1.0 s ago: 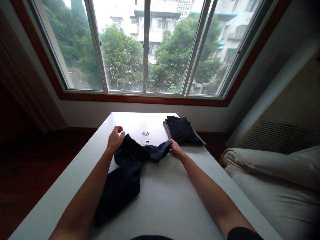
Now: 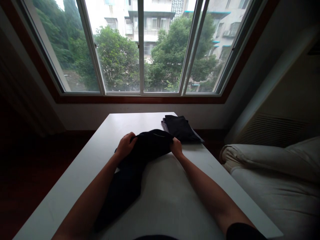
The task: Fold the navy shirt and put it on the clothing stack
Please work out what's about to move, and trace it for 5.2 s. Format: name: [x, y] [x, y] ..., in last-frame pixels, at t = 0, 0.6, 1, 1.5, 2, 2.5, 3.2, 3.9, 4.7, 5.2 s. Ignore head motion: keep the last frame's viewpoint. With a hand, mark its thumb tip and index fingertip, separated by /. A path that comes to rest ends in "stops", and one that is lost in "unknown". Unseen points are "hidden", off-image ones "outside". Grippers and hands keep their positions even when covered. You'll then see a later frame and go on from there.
navy short-sleeved shirt: [133, 167] hidden [133, 168] [132, 168] [129, 168] [128, 170] [126, 175] [123, 175] [140, 152] [138, 166]
left hand: [137, 139]/[137, 140] [134, 132]/[132, 135] [125, 127]/[123, 130] [124, 126]/[122, 129] [114, 124]/[112, 127] [117, 125]/[115, 128] [116, 125]/[115, 127] [124, 128]/[121, 133] [122, 135]/[120, 135] unknown

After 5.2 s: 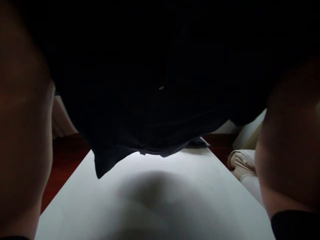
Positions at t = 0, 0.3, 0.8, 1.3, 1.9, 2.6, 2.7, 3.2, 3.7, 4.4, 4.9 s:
navy short-sleeved shirt: [154, 154] [152, 161] [148, 169] [144, 172] [144, 172] [144, 172] [144, 172] [144, 172] [144, 172] [147, 153] [138, 157]

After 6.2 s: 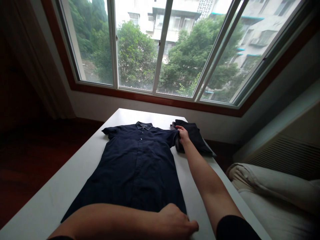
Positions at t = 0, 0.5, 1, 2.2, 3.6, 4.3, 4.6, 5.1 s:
navy short-sleeved shirt: [136, 169] [135, 172] [125, 172] [125, 169] [143, 164] [143, 165] [142, 166] [146, 163]
left hand: outside/[192, 232] [160, 226]/[166, 226] [111, 226]/[118, 229] [153, 235]/[144, 230] [179, 233]/[181, 219] [159, 229]/[158, 222] [160, 235]/[161, 228] [141, 176]/[143, 176]
right hand: [177, 130]/[176, 127] [167, 118]/[165, 118] unknown

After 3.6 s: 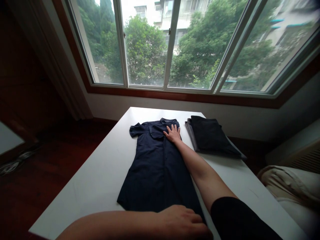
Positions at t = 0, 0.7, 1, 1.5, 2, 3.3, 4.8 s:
navy short-sleeved shirt: [158, 168] [158, 168] [157, 169] [161, 167] [161, 172] [152, 174] [155, 169]
left hand: outside/[207, 236] outside/[178, 234] outside [157, 181]/[159, 180] [135, 166]/[138, 158] [122, 220]/[130, 217] [128, 224]/[134, 225]
right hand: [164, 131]/[168, 126] [153, 138]/[154, 134] [155, 134]/[155, 133] [156, 135]/[157, 136] [155, 141]/[155, 139] [126, 135]/[130, 132] [143, 124]/[143, 125]

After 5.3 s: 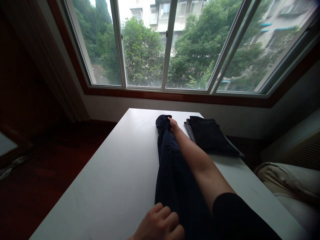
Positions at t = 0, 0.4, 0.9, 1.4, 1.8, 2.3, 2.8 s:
left hand: [180, 231]/[173, 232] outside/[200, 234] outside outside/[213, 221] outside/[222, 238] outside outside
right hand: [167, 117]/[164, 119] [178, 127]/[178, 127] [176, 127]/[176, 123] [171, 133]/[170, 130] [171, 134]/[173, 130] [172, 135]/[174, 131] [163, 141]/[161, 137]

